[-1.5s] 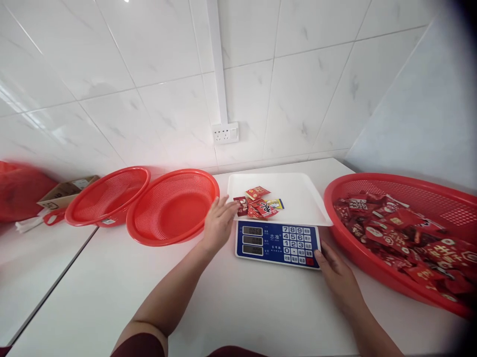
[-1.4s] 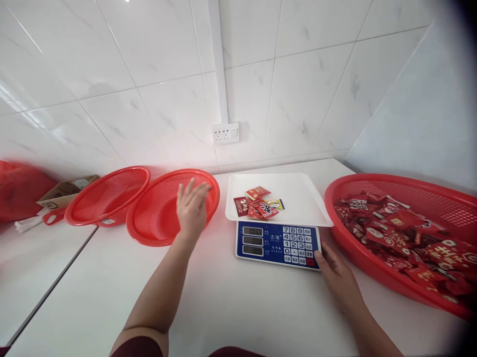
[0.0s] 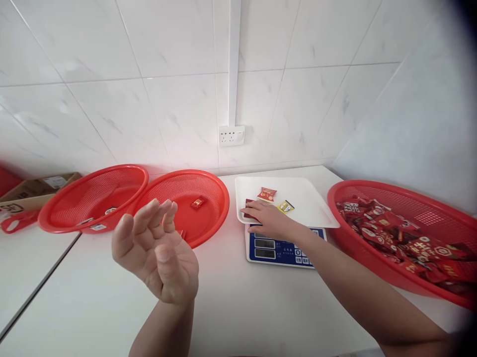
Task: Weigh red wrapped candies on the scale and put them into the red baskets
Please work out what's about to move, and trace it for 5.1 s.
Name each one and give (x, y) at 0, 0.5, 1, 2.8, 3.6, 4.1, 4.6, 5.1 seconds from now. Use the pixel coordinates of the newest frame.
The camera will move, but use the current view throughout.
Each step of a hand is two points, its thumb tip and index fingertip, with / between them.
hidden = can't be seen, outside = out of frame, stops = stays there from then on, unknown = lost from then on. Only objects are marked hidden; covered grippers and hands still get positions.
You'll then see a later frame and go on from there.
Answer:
red basket full of candies: (406, 238) (406, 238) (406, 238) (406, 238) (449, 271) (470, 252) (441, 246) (441, 246)
dark red candy packet: (250, 207) (216, 208) (186, 209) stops
red and white candy packet: (254, 204) (241, 201) (208, 212) stops
red candy packet with gold edges: (267, 193) (266, 194) (265, 194) (189, 215) stops
left hand: (166, 244)/(126, 222) (169, 250)/(135, 224) (174, 249)/(142, 225) (264, 241)/(254, 218) (415, 281)/(351, 232) (434, 260)/(364, 215) (392, 261)/(355, 224) (323, 228)/(306, 207)
right hand: (248, 230)/(239, 215) (248, 194)/(241, 197) (263, 203)/(262, 191) (439, 233)/(438, 218) outside outside outside (455, 241)/(444, 239)

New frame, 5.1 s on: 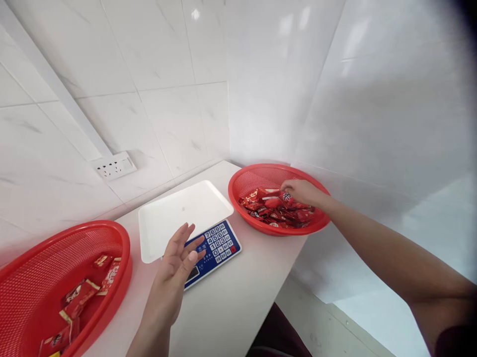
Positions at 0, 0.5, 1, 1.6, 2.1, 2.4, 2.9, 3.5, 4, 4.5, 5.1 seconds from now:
red candy packet with white logo: hidden hidden (264, 182) (191, 205) (199, 216) stops
orange-red candy packet: hidden hidden hidden (208, 209) (214, 201) (252, 181) hidden hidden hidden hidden hidden
left hand: (193, 244)/(187, 224) (172, 248)/(171, 228) (162, 250)/(167, 233) (130, 246)/(126, 229) (91, 257)/(83, 236) (100, 253)/(87, 234) (132, 244)/(120, 228) (151, 244)/(139, 226) (150, 245)/(138, 227) (157, 245)/(146, 227) (158, 244)/(147, 227)
right hand: (285, 191)/(282, 192) (269, 194)/(271, 194) (265, 179)/(267, 182) (192, 200)/(194, 203) (212, 195)/(210, 190) (248, 177)/(243, 173) (276, 231)/(257, 210) (272, 205)/(266, 196) unknown

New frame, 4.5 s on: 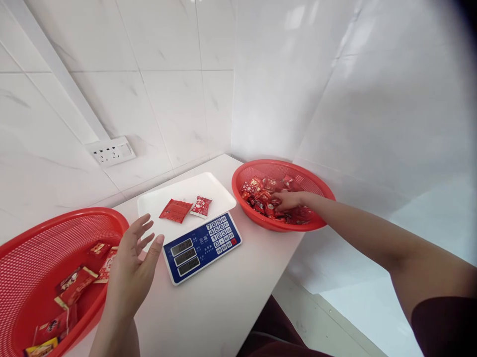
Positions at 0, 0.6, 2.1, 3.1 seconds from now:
left hand: (161, 234)/(149, 215) (163, 233)/(150, 215) (134, 242)/(117, 218) (203, 261)/(212, 258)
right hand: (274, 212)/(269, 201) (276, 203)/(269, 198) (186, 199)/(189, 194) (232, 258)/(224, 258)

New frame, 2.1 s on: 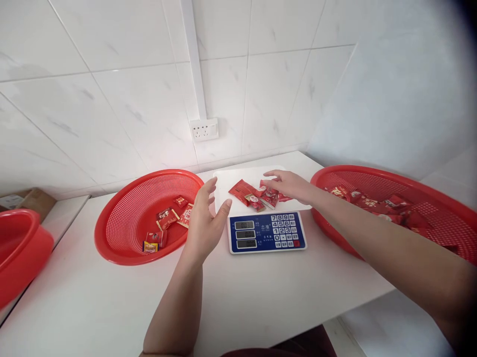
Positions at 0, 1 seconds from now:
left hand: (229, 200)/(217, 178) (278, 241)/(286, 243)
right hand: (261, 181)/(262, 178) (307, 253)/(290, 250)

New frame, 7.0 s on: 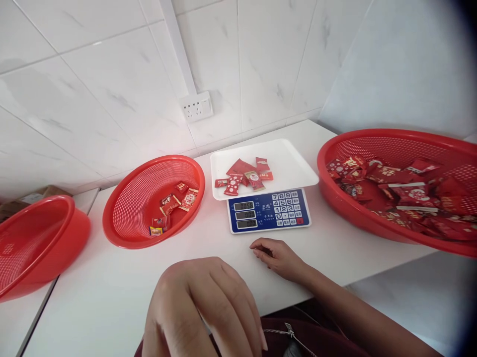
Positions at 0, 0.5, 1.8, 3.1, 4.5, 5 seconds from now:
red perforated basket: (37, 245) (37, 245) (50, 313) (133, 274) (140, 221) (140, 221)
left hand: outside (251, 240)/(252, 205) (108, 223)/(113, 227) (115, 227)/(99, 236) (240, 187)/(230, 178) (233, 190)/(242, 177)

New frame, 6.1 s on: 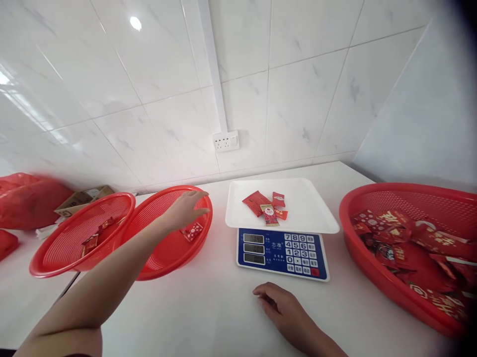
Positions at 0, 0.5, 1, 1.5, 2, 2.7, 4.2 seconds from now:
plain red candy packet: (255, 202) (255, 202) (255, 202) (255, 202) (251, 203) (160, 242) hidden
red candy with round face print: (269, 213) (273, 216) (197, 228) (171, 242) (171, 242) (171, 242) hidden
small orange-red candy: (281, 213) (281, 213) (278, 213) (242, 206) hidden hidden hidden
left hand: (209, 209)/(209, 195) (270, 221)/(277, 224) (205, 213)/(210, 212) (190, 263)/(200, 247) (204, 246)/(208, 237) (198, 250)/(205, 242) (225, 262)/(234, 258)
right hand: (261, 297)/(254, 299) (261, 298)/(254, 299) (281, 215)/(276, 212) (246, 213)/(244, 205) (256, 208)/(253, 196) (270, 203)/(269, 195) outside

